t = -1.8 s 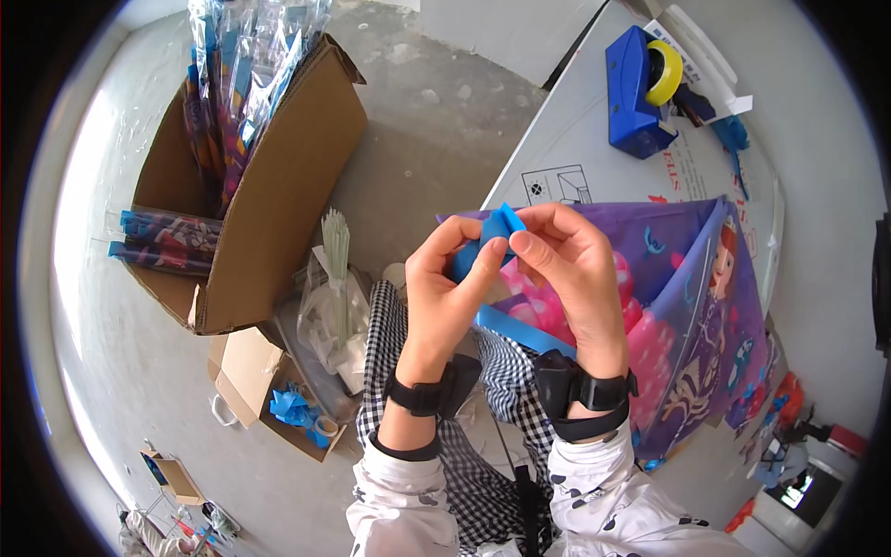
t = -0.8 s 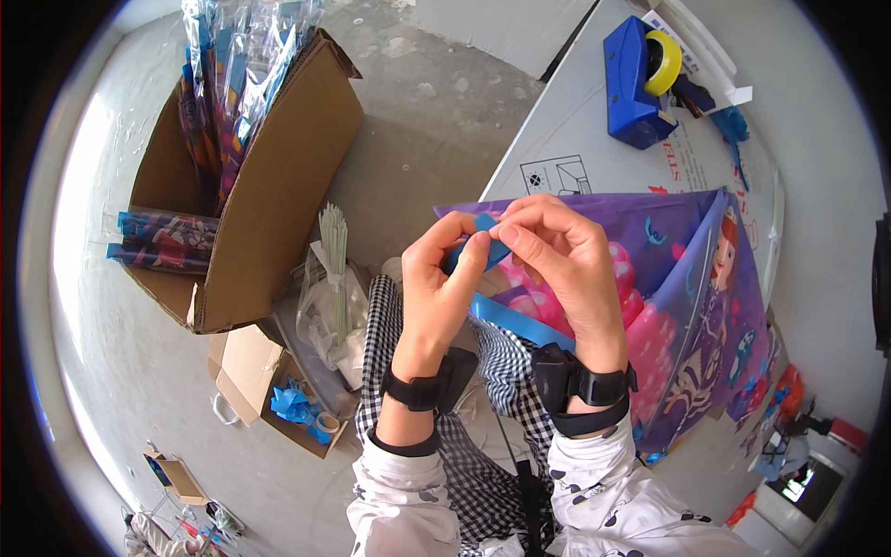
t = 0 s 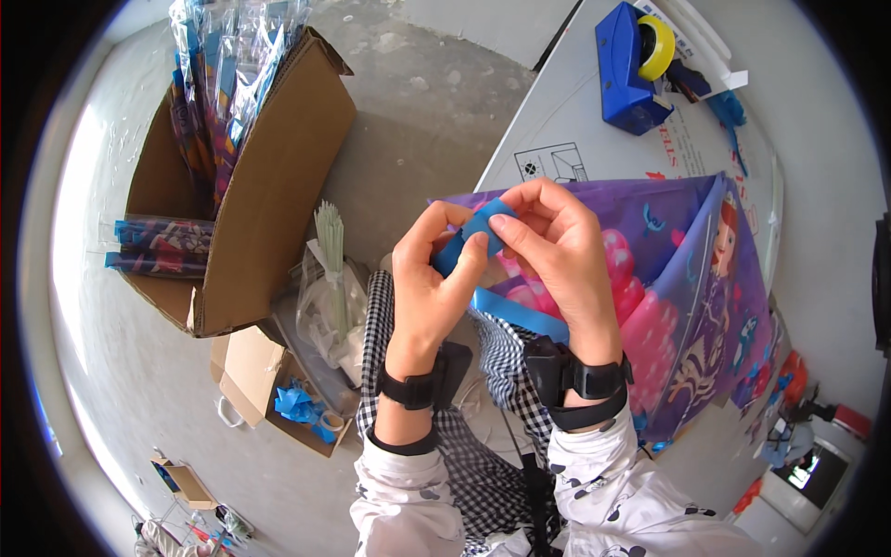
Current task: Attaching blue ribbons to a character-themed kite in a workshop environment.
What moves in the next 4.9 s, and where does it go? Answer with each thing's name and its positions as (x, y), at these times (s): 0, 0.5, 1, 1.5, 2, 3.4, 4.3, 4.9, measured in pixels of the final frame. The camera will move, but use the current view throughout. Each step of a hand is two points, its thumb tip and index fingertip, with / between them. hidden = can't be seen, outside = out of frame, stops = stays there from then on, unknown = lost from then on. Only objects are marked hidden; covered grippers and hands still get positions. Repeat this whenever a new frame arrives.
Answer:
blue ribbon strips: (479, 230) (469, 231) (489, 271) (474, 254) (476, 251) (482, 252) (493, 254) (490, 262)
left hand: (482, 235)/(471, 234) (465, 217)/(456, 212) (472, 266)/(492, 252) (485, 251)/(478, 256) (474, 245)/(457, 258) (485, 243)/(462, 252) stops
right hand: (499, 216)/(500, 209) (491, 211)/(498, 210) (504, 210)/(508, 203) (498, 238)/(504, 239) (509, 230)/(525, 228) (502, 235)/(528, 232) (585, 179)/(602, 182) (654, 82)/(649, 94)

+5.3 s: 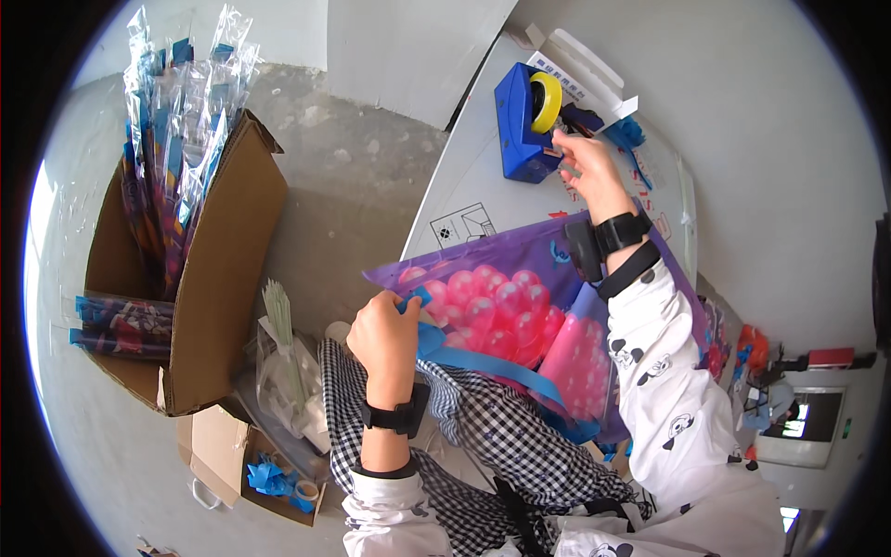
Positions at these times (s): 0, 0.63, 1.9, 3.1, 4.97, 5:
blue ribbon strips: (422, 317) (428, 315) (433, 328) (424, 314) (342, 276) (338, 272)
purple princess kite: (568, 312) (568, 312) (568, 312) (580, 290) (583, 307) (584, 306)
left hand: (417, 303)/(397, 309) (422, 298)/(400, 306) (423, 302)/(404, 308) (415, 309)/(417, 293) (342, 282)/(345, 276) (337, 281)/(340, 274)
right hand: (552, 131)/(554, 138) (549, 161)/(545, 162) (435, 283)/(430, 261) (454, 273)/(455, 262) (602, 400)/(597, 397) (606, 405)/(601, 402)

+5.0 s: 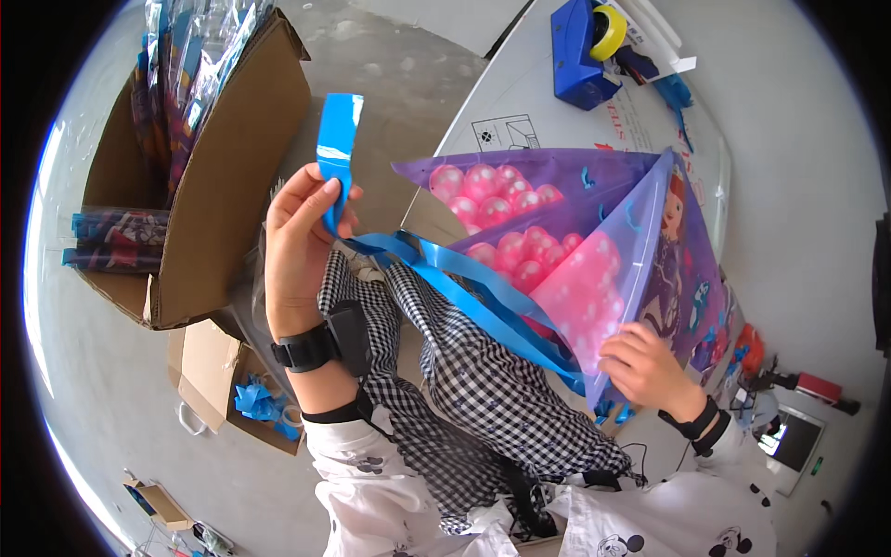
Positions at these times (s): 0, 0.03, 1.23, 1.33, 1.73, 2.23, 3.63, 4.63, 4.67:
blue ribbon strips: (337, 174) (333, 169) (446, 297) (459, 292) (488, 273) (499, 282) (492, 276) (494, 286) (494, 287)
purple princess kite: (613, 258) (612, 257) (637, 268) stops
left hand: (337, 181)/(341, 175) (331, 179)/(335, 172) (443, 313)/(444, 305) (455, 301)/(457, 295) (475, 277)/(476, 278) (490, 294)/(490, 291) (485, 289)/(486, 291) (493, 293)/(487, 282) (493, 294)/(487, 283)
right hand: (615, 369)/(610, 364) (617, 376)/(612, 371) (533, 389)/(518, 378) (546, 399)/(525, 385) (580, 399)/(563, 390) (626, 326)/(633, 302) (613, 331)/(616, 314) (531, 258)/(522, 263) (533, 259)/(523, 264)

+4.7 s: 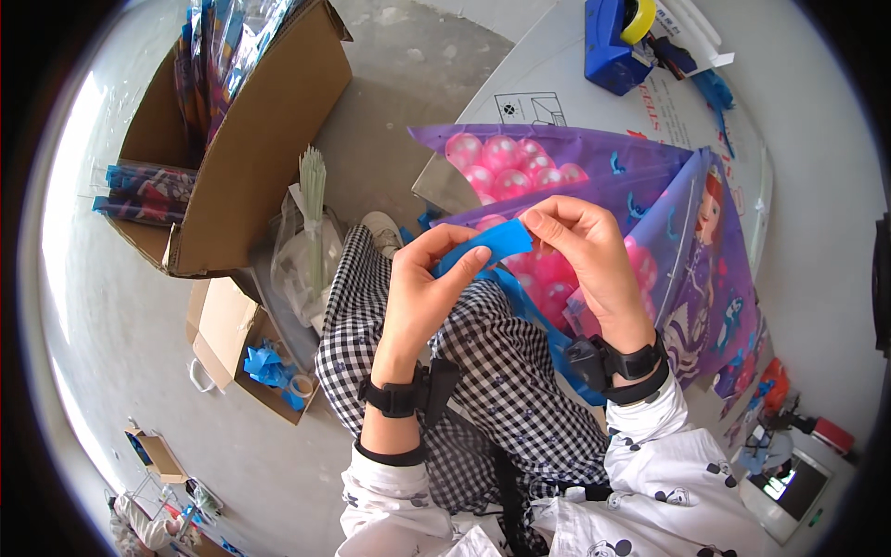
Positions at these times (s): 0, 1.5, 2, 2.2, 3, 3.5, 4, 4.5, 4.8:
blue ribbon strips: (490, 245) (498, 254) (498, 259) (505, 272) (498, 275) (497, 277) (494, 276) (494, 289) (487, 288)
left hand: (489, 253)/(485, 243) (493, 257)/(488, 243) (496, 260)/(494, 224) (502, 276)/(504, 226) (491, 277)/(493, 247) (491, 277)/(492, 233) (489, 278)/(490, 228) (493, 300)/(504, 276) (470, 306)/(483, 296)
right hand: (531, 216)/(521, 223) (532, 226)/(526, 234) (523, 231)/(514, 248) (513, 231)/(514, 244) (526, 264)/(527, 246) (527, 265)/(528, 246) (526, 264)/(523, 256) (509, 262)/(514, 251) (521, 268)/(528, 258)

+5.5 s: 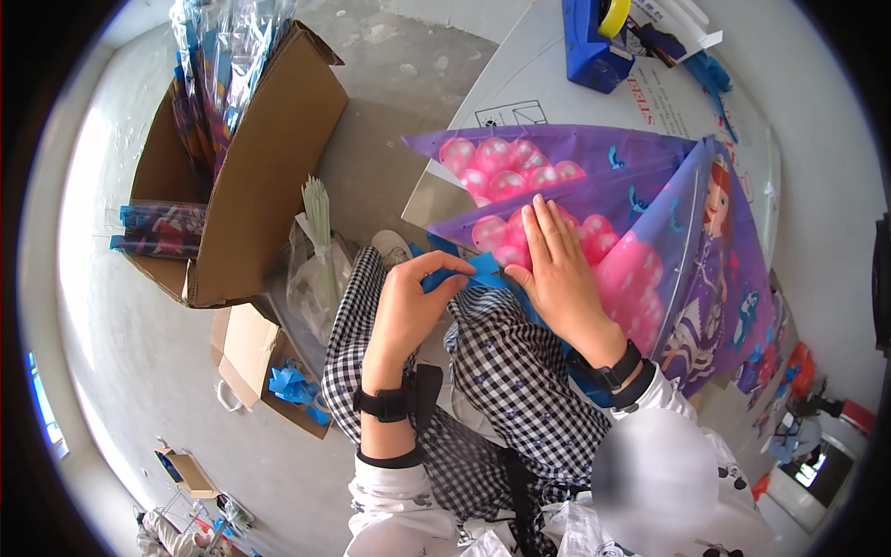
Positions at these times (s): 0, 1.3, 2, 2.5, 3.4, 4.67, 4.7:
blue ribbon strips: (476, 273) (459, 241) (468, 246) stops
purple princess kite: (651, 251) (632, 233) (633, 237) stops
left hand: (461, 281)/(464, 268) (453, 257)/(455, 241) (451, 254)/(462, 237) (450, 255)/(464, 231) (448, 257)/(461, 234) (453, 250)/(466, 235) (453, 250)/(466, 235)
right hand: (509, 265)/(530, 208) (484, 231)/(507, 210) (484, 230)/(507, 210) (642, 47)/(646, 50) (613, 64)/(613, 75) (499, 221)/(485, 204) (499, 219)/(483, 200)

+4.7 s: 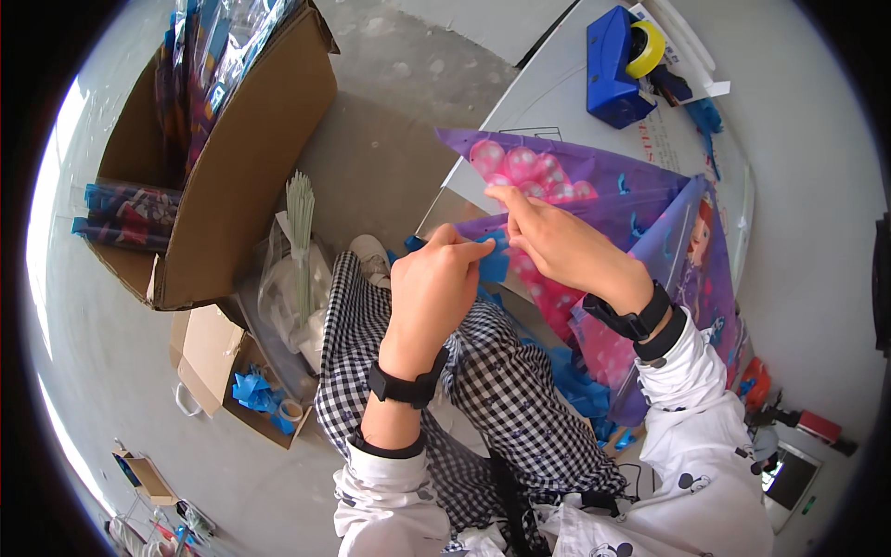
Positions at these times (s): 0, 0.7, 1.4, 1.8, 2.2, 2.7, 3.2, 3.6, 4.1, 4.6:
blue ribbon strips: (491, 259) (492, 263) (475, 256) (447, 267) (384, 248) (265, 385) (251, 485) (454, 172) (444, 201) (454, 258)
purple princess kite: (640, 265) (640, 265) (652, 263) (658, 266) (650, 266) (676, 285) (646, 279) (677, 265) (645, 268) (651, 278)
left hand: (474, 260)/(489, 246) (475, 260)/(489, 247) (462, 266)/(455, 251) (419, 275)/(411, 271) (360, 199)/(362, 203) (125, 437)/(115, 403) unknown
right hand: (523, 234)/(511, 213) (515, 228)/(510, 200) (512, 233)/(530, 203) (529, 222)/(534, 202) (528, 229)/(530, 213) (593, 288)/(594, 283) (627, 383)/(620, 378) (499, 228)/(516, 168) (508, 334)/(514, 255) (512, 269)/(533, 254)

